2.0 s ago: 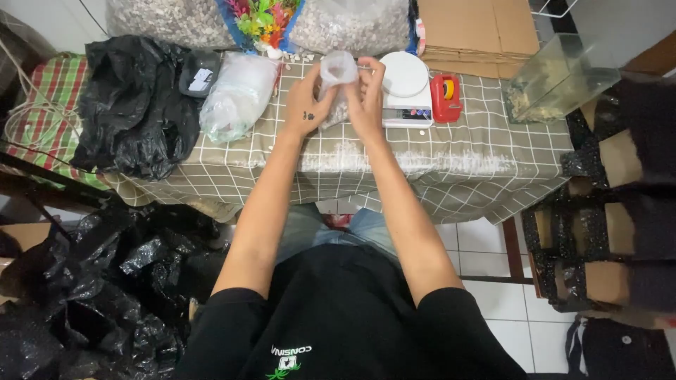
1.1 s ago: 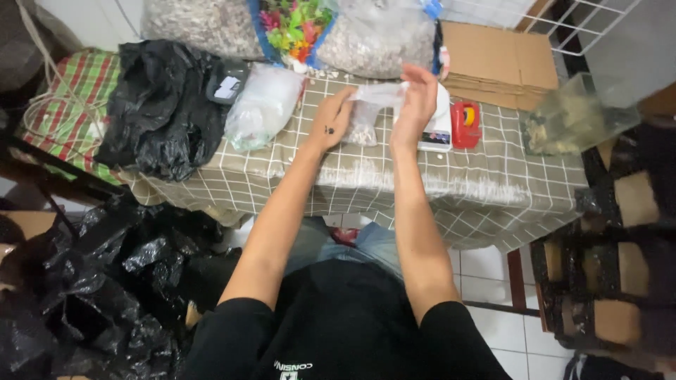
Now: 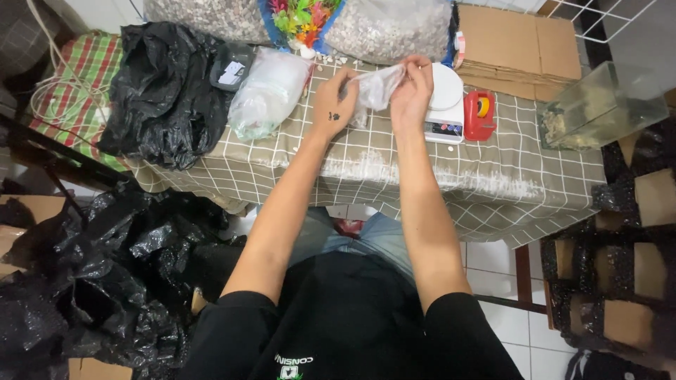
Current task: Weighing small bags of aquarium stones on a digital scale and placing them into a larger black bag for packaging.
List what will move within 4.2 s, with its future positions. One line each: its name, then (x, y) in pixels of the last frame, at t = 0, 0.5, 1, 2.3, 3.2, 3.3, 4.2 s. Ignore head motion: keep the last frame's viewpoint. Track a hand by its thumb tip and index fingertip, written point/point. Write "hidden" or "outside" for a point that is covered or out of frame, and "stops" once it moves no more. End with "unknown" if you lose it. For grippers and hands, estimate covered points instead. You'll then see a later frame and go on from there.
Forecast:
small clear plastic bag of stones: (374, 92) (367, 80) (356, 89) (356, 88) (367, 85) (367, 85) (358, 94)
left hand: (354, 81)/(358, 86) (349, 70)/(354, 74) (338, 76)/(340, 58) (337, 66)/(338, 65) (346, 63)/(335, 93) (346, 63)/(344, 73) (348, 69)/(356, 62)
right hand: (405, 66)/(410, 60) (392, 63)/(393, 62) (358, 81)/(364, 64) (381, 84)/(372, 76) (399, 81)/(390, 63) (397, 75)/(388, 64) (379, 74)/(376, 77)

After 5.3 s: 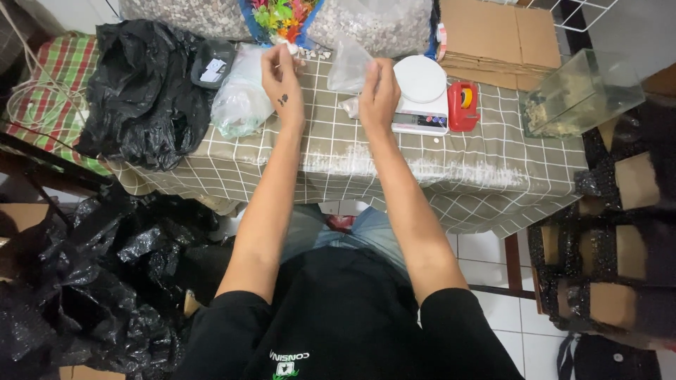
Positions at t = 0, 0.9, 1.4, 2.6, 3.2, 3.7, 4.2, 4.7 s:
small clear plastic bag of stones: (350, 76) (361, 66) (351, 72) (364, 63) (362, 66) (356, 63) (335, 73) (342, 72)
left hand: (285, 50)/(288, 49) (326, 64)/(324, 51) (317, 58)/(320, 58) (352, 51)/(344, 34) (351, 35)/(330, 39) (330, 12)/(338, 2) (343, 112)/(311, 55) (326, 77)/(325, 81)
right hand: (375, 66)/(369, 69) (391, 67)/(390, 70) (383, 62)/(381, 62) (377, 34)/(389, 20) (404, 37)/(395, 41) (411, 22)/(396, 0) (357, 103)/(359, 65) (346, 86)/(355, 62)

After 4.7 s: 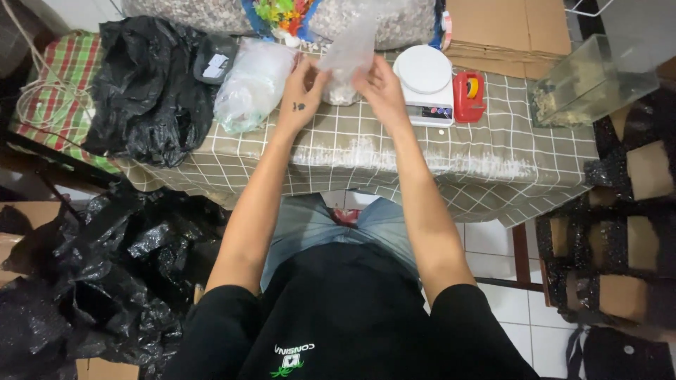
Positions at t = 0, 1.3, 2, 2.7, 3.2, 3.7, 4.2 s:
small clear plastic bag of stones: (345, 63) (355, 59) (363, 61) (350, 63) (352, 61) (339, 62) (344, 59)
left hand: (328, 69)/(328, 74) (341, 86)/(333, 89) (341, 87)/(337, 90) (328, 83)/(329, 87) (327, 84)/(330, 68) (327, 70)/(332, 66) (337, 79)/(343, 64)
right hand: (349, 78)/(359, 53) (368, 69)/(377, 79) (376, 67)/(381, 74) (361, 72)/(370, 71) (370, 67)/(367, 68) (348, 79)/(351, 85) (358, 73)/(357, 81)

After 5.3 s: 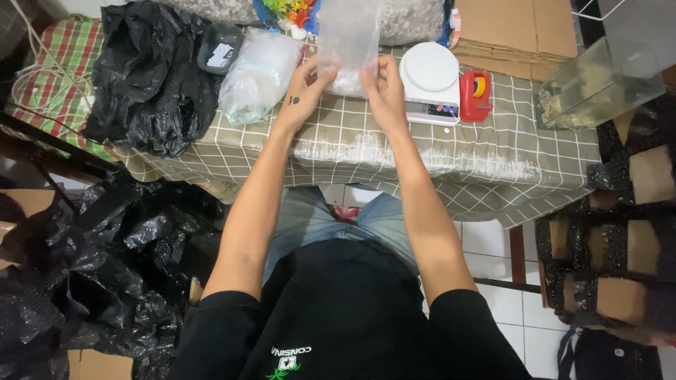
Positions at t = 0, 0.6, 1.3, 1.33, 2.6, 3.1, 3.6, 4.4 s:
small clear plastic bag of stones: (348, 51) (345, 51) (353, 36) (356, 36) (351, 45) (353, 46) (356, 55) (354, 65)
left hand: (337, 68)/(344, 66) (348, 73)/(343, 47) (359, 68)/(349, 45) (361, 68)/(349, 45) (357, 67)/(347, 49) (342, 55)/(347, 46) (345, 68)/(343, 42) (336, 52)/(340, 39)
right hand: (362, 69)/(369, 69) (353, 70)/(355, 57) (362, 59)/(367, 50) (363, 59)/(368, 50) (371, 57)/(367, 58) (371, 59)/(366, 55) (370, 59)/(367, 53) (371, 60)/(376, 45)

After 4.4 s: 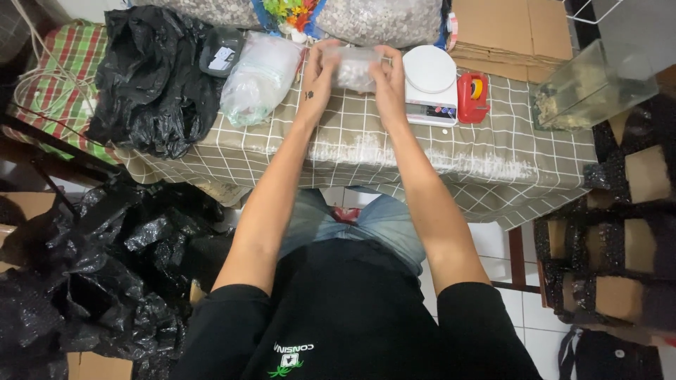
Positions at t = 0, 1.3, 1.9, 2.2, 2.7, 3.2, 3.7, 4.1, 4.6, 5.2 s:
small clear plastic bag of stones: (354, 69) (354, 80) (355, 89) (354, 89) (337, 81) (343, 86) (343, 86) (343, 86) hidden hidden
black plastic bag: (161, 65) (161, 65) (161, 65) (161, 65) (161, 65) (141, 53) (149, 63) (128, 44) (290, 62) (363, 77)
left hand: (336, 56)/(341, 43) (343, 83)/(338, 53) (339, 102)/(351, 73) (348, 104)/(350, 72) (319, 88)/(330, 55) (152, 93)/(156, 88) (122, 101)/(120, 86) (136, 77)/(88, 49) (244, 51)/(255, 50) (350, 85)/(348, 83)
right hand: (370, 63)/(375, 49) (359, 78)/(373, 60) (359, 83)/(366, 79) (353, 88)/(357, 68) (335, 79)/(337, 50) (143, 95)/(129, 58) (167, 83)/(147, 77) (165, 48)/(131, 34) (333, 51)/(333, 36) (401, 59)/(400, 40)

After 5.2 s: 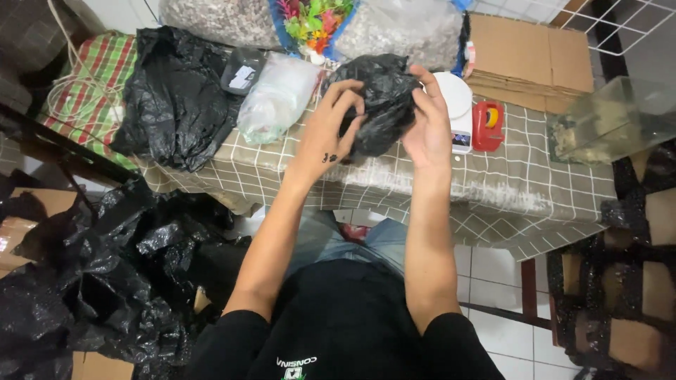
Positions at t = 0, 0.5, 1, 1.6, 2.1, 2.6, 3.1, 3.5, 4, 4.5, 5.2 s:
black plastic bag: (375, 103) (366, 106) (374, 115) (363, 115) (351, 103) (372, 106) (379, 113) (362, 109) (362, 112) (335, 69) (337, 68)
left hand: (361, 114)/(359, 112) (354, 87)/(322, 46) (314, 109)/(329, 108) (343, 117)/(335, 80) (350, 126)/(320, 88) (379, 122)/(369, 101) (374, 99)/(370, 84) (332, 100)/(333, 80) (313, 106)/(323, 97) (295, 82)/(284, 53) (296, 87)/(283, 51)
right hand: (413, 89)/(413, 70) (400, 103)/(398, 95) (427, 100)/(437, 85) (372, 137)/(381, 103) (395, 118)/(398, 83) (400, 101)/(397, 87) (392, 107)/(398, 89) (393, 119)/(389, 91) (392, 118)/(404, 86) (379, 113)/(376, 92) (362, 118)/(365, 112)

